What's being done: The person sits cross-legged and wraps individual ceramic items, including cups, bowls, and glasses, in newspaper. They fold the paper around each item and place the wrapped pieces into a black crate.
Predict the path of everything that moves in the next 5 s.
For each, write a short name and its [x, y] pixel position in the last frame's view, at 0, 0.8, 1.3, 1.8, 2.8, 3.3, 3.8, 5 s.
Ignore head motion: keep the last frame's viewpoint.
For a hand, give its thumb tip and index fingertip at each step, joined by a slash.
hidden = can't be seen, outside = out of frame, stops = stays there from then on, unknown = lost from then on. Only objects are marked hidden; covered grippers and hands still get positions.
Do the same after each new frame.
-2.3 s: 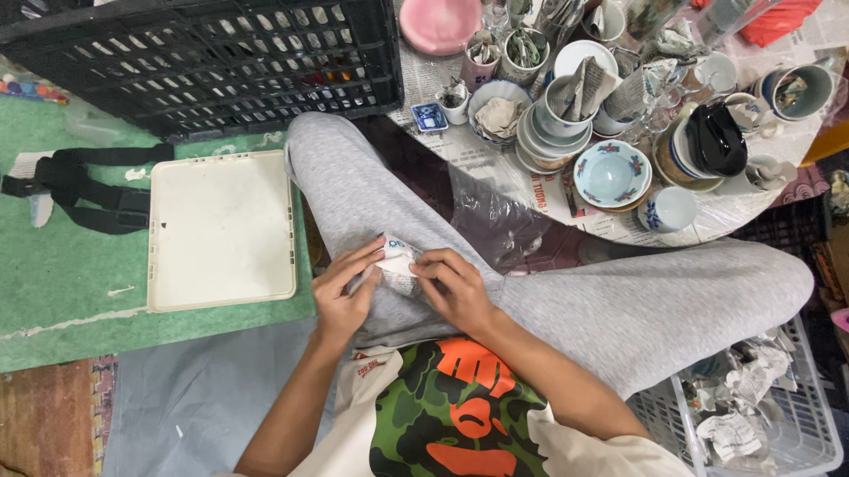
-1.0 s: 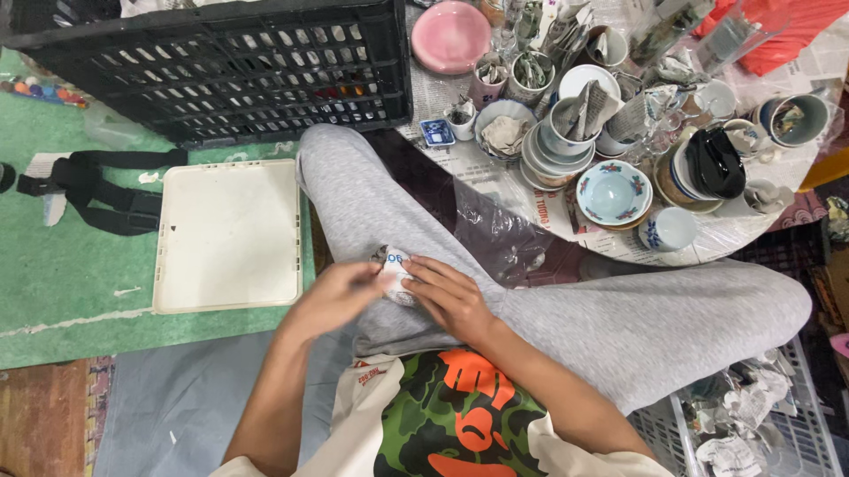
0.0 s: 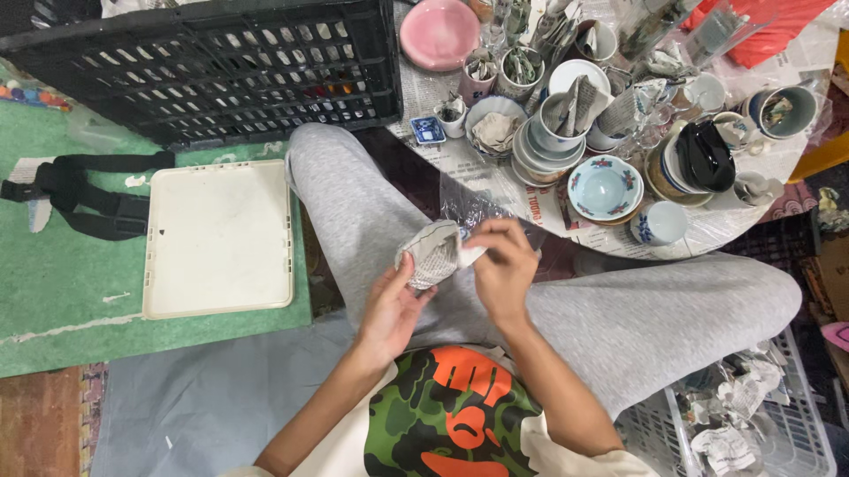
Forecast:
small cup wrapped in white paper with blue lettering: [432, 254] [422, 249] [440, 245] [501, 239] [521, 232] [516, 53] outside hidden
left hand: [402, 259]/[419, 255] [405, 270]/[413, 254] [453, 271]/[451, 259] [502, 268]/[505, 255] [514, 251]/[548, 199] [510, 84]/[513, 12] outside outside
right hand: [469, 248]/[466, 239] [462, 254]/[459, 240] [481, 245]/[476, 229] [528, 207]/[495, 210] [541, 213]/[517, 203] [579, 177]/[535, 160] [492, 223]/[474, 202] [469, 217]/[454, 200]

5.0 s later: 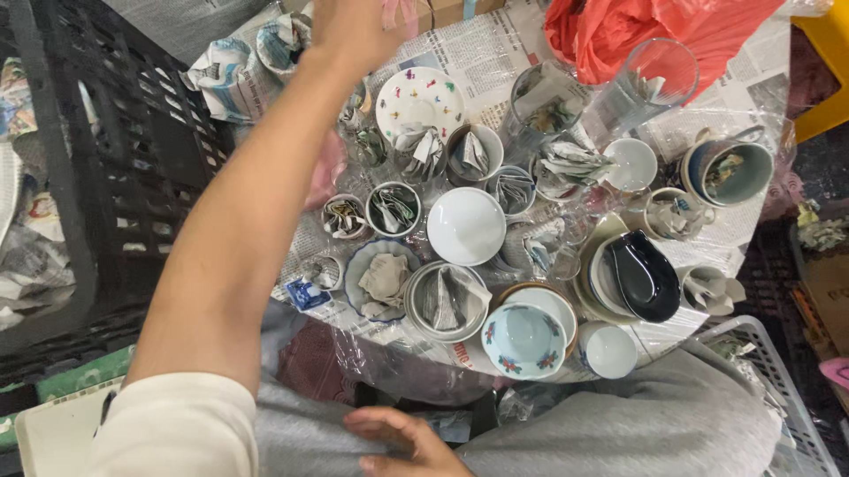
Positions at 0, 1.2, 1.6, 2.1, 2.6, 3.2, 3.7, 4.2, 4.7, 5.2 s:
newspaper sheet with a colour picture: [547, 102] hidden [483, 372] [457, 369] [431, 368] [407, 361] [339, 360] [306, 402] [292, 406] [334, 416]
right hand: [366, 465]/[353, 420] [399, 447]/[398, 414] outside/[532, 453] [516, 417]/[521, 397] [511, 410]/[509, 372] [470, 419]/[485, 392] [469, 417]/[463, 412] [480, 418]/[463, 405] [431, 417]/[440, 391] [449, 417]/[446, 402]

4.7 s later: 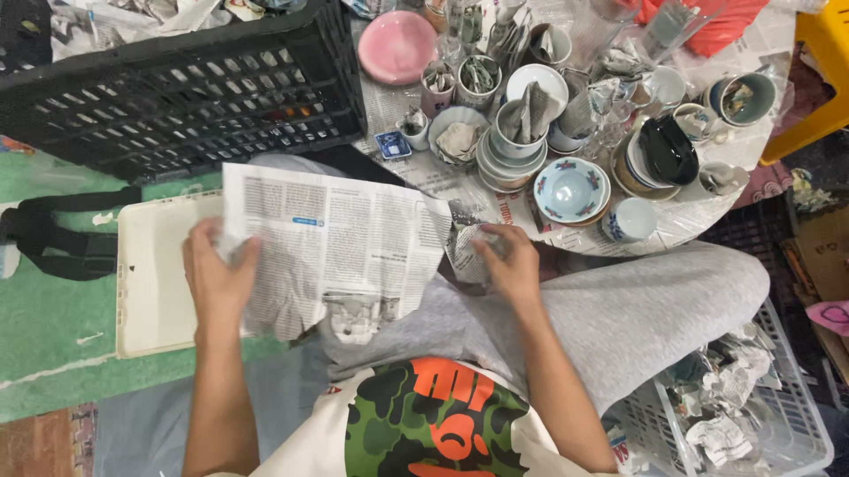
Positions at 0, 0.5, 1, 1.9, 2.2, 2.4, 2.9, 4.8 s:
newspaper sheet with a colour picture: [345, 254] [373, 277] [381, 286] [383, 282] [391, 276] [393, 276] [386, 271] [384, 258]
tall clear ribbed glass: [597, 27] [597, 27] [597, 27] [597, 27] [597, 27] [597, 27] [597, 27] [562, 85]
left hand: [254, 242]/[214, 225] [397, 224]/[406, 193] [452, 240]/[472, 226] [453, 214]/[471, 197] [463, 221]/[481, 196] [462, 212]/[486, 173] [442, 192]/[459, 151] [407, 199]/[439, 160]
right hand: [478, 243]/[485, 227] [492, 243]/[492, 231] [492, 255]/[494, 244] [498, 339]/[490, 334] [509, 275]/[520, 230] [485, 280]/[482, 252] [478, 266]/[480, 266] [597, 46]/outside

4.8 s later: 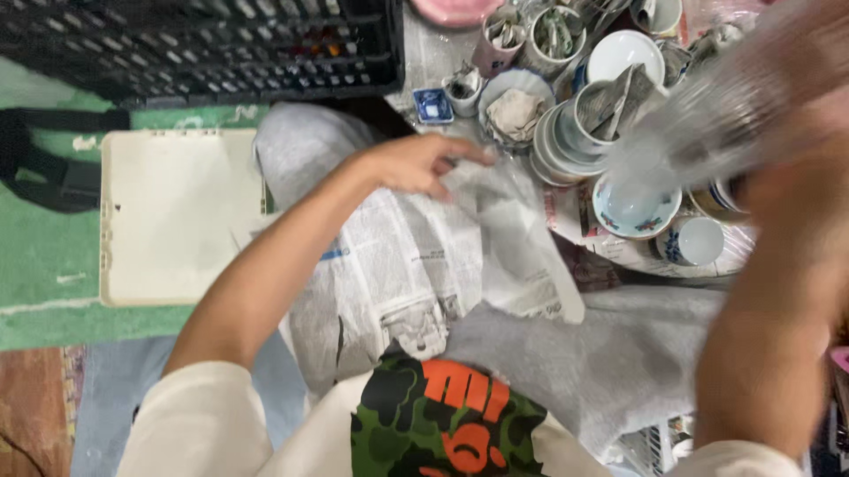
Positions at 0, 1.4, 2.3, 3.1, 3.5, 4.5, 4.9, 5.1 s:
newspaper sheet with a colour picture: [411, 265] [338, 306] [410, 267] [392, 288] [387, 298] [391, 282] [385, 288] [385, 274]
tall clear ribbed glass: [703, 119] [349, 313] [364, 291] [383, 299] [379, 306] [381, 283] [378, 285] [376, 278]
left hand: [449, 200]/[496, 159] [263, 310]/[264, 285] [340, 263]/[328, 263] [365, 227]/[336, 252] [378, 232]/[346, 230] [403, 278]/[407, 257] [332, 343]/[406, 278] [343, 308]/[400, 269]
right hand: [785, 78]/outside [327, 301]/[344, 249] [348, 275]/[362, 232] [420, 255]/[422, 246] [414, 277]/[426, 242] [413, 301]/[424, 222] [419, 317]/[426, 225] [424, 326]/[431, 228]

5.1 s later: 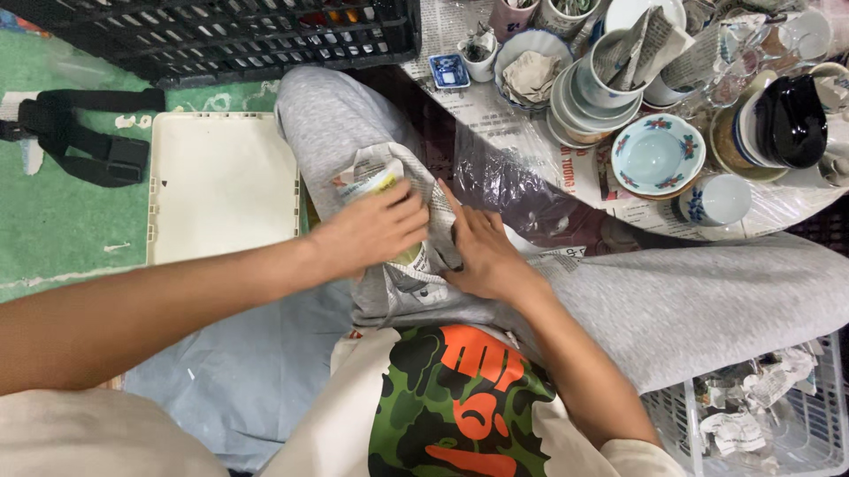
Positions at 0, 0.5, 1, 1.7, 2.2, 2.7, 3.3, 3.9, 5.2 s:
newspaper sheet with a colour picture: [402, 228] [410, 237] [413, 240] [413, 220] [415, 223] [400, 227] [408, 236] [427, 241] [422, 213]
tall clear ribbed glass: [393, 232] [393, 233] [385, 233] [386, 230] [384, 234] [387, 228] [390, 225] [404, 231] [413, 219]
left hand: [362, 262]/[416, 222] [373, 260]/[409, 230] [384, 293]/[407, 223] [382, 285]/[418, 230] [419, 287]/[413, 239] [422, 276]/[424, 234] [417, 248]/[440, 180] [397, 256]/[399, 190] [415, 244]/[413, 117]
right hand: [441, 280]/[446, 182] [423, 302]/[438, 188] [413, 301]/[429, 215] [433, 267]/[446, 186] [424, 186]/[448, 146] [431, 204]/[430, 183] [425, 237]/[426, 184] [441, 232]/[440, 215] [527, 220]/[530, 197]

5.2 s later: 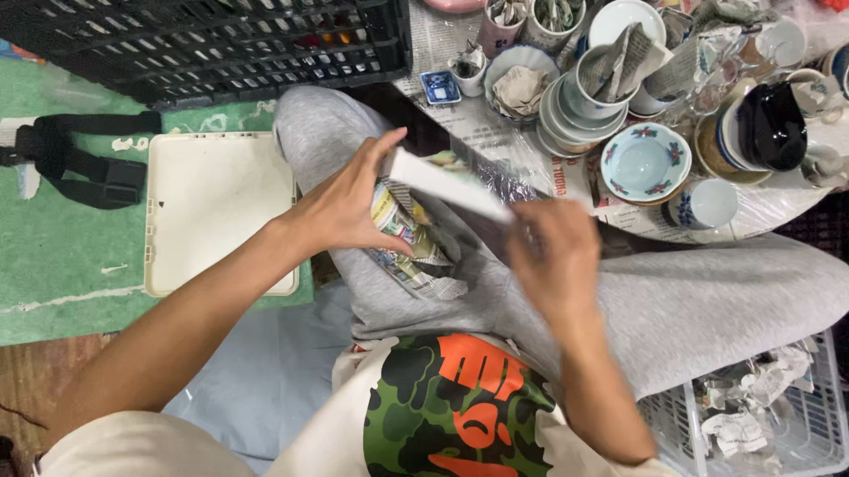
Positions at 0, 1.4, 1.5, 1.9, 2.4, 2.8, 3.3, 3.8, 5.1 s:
newspaper sheet with a colour picture: [414, 228] [392, 217] [394, 219] [429, 225] [431, 228] [467, 286] [507, 274] [511, 278] [508, 225]
tall clear ribbed glass: [405, 233] [398, 223] [400, 227] [436, 236] [441, 236] [469, 284] [503, 270] [508, 275] [513, 244]
left hand: [407, 257]/[403, 135] [370, 267]/[332, 161] [390, 262]/[321, 167] [407, 230]/[407, 219] [412, 221]/[406, 202] [453, 258]/[487, 251] [506, 250]/[542, 216] [529, 267]/[533, 245] [532, 326]/[565, 291]
right hand: [516, 232]/[518, 210] [405, 264]/[430, 197] [407, 267]/[435, 202] [433, 272]/[467, 209] [446, 267]/[474, 210] [472, 314]/[489, 245] [491, 308]/[535, 242] [494, 297]/[542, 245] [493, 294]/[518, 243]

